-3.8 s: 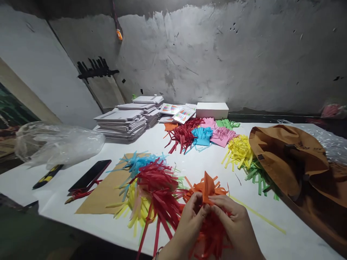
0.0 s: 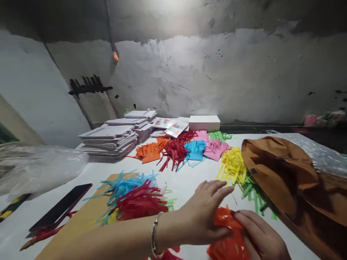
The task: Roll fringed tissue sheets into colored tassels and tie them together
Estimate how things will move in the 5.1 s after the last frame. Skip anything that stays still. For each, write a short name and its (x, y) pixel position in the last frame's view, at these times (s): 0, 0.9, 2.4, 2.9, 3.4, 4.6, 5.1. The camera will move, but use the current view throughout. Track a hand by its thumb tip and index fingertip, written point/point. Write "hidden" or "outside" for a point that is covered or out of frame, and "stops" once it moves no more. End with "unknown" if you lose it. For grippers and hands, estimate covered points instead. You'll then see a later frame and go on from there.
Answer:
orange fringed tissue sheet: hidden (254, 199) outside outside (230, 254) outside outside
left hand: (225, 230)/(230, 188) (211, 192)/(218, 192) outside outside (214, 244)/(214, 254) outside (211, 256)/outside

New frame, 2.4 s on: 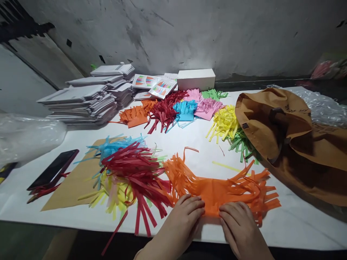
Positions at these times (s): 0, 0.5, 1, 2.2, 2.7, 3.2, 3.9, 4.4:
orange fringed tissue sheet: (214, 195) (213, 198) (211, 190) (211, 200) (211, 198) (206, 198) (213, 202) (208, 204)
left hand: (200, 216)/(210, 213) (198, 213)/(209, 212) (198, 185)/(198, 191) (204, 206)/(204, 205) (195, 193)/(195, 195) (202, 201)/(204, 204) (199, 197)/(199, 199) (201, 201)/(204, 203)
right hand: (226, 217)/(217, 216) (228, 213)/(219, 210) (222, 188)/(225, 197) (225, 206)/(217, 203) (223, 191)/(220, 193) (211, 203)/(206, 205) (226, 197)/(224, 199) (212, 202)/(208, 206)

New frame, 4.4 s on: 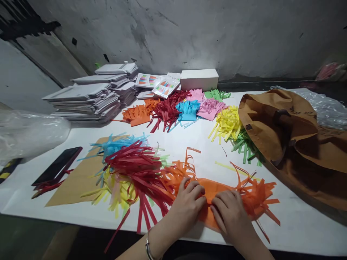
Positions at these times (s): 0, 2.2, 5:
left hand: (203, 202)/(206, 204) (247, 234)/(256, 230) (326, 175)/(316, 173)

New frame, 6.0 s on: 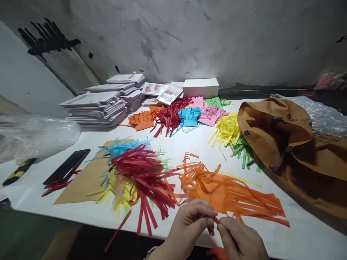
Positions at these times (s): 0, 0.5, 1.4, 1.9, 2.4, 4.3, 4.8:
orange fringed tissue sheet: (218, 225) (214, 239) (213, 240) (212, 236) (205, 236) (140, 163) (140, 163)
orange fringed tissue sheet: (217, 191) (217, 191) (217, 191) (217, 191) (217, 191) (203, 180) (207, 186)
left hand: (215, 222)/(217, 217) (205, 230)/(213, 227) (205, 234)/(212, 232) (202, 231)/(207, 235) (185, 227)/(189, 232) (201, 206)/(204, 205) unknown

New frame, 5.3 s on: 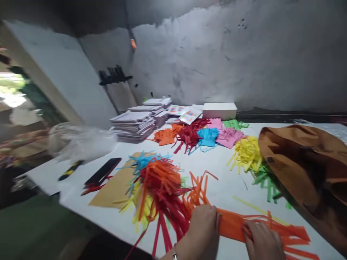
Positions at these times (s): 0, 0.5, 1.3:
left hand: (217, 214)/(213, 219) (217, 211)/(214, 216) (212, 226)/(216, 231)

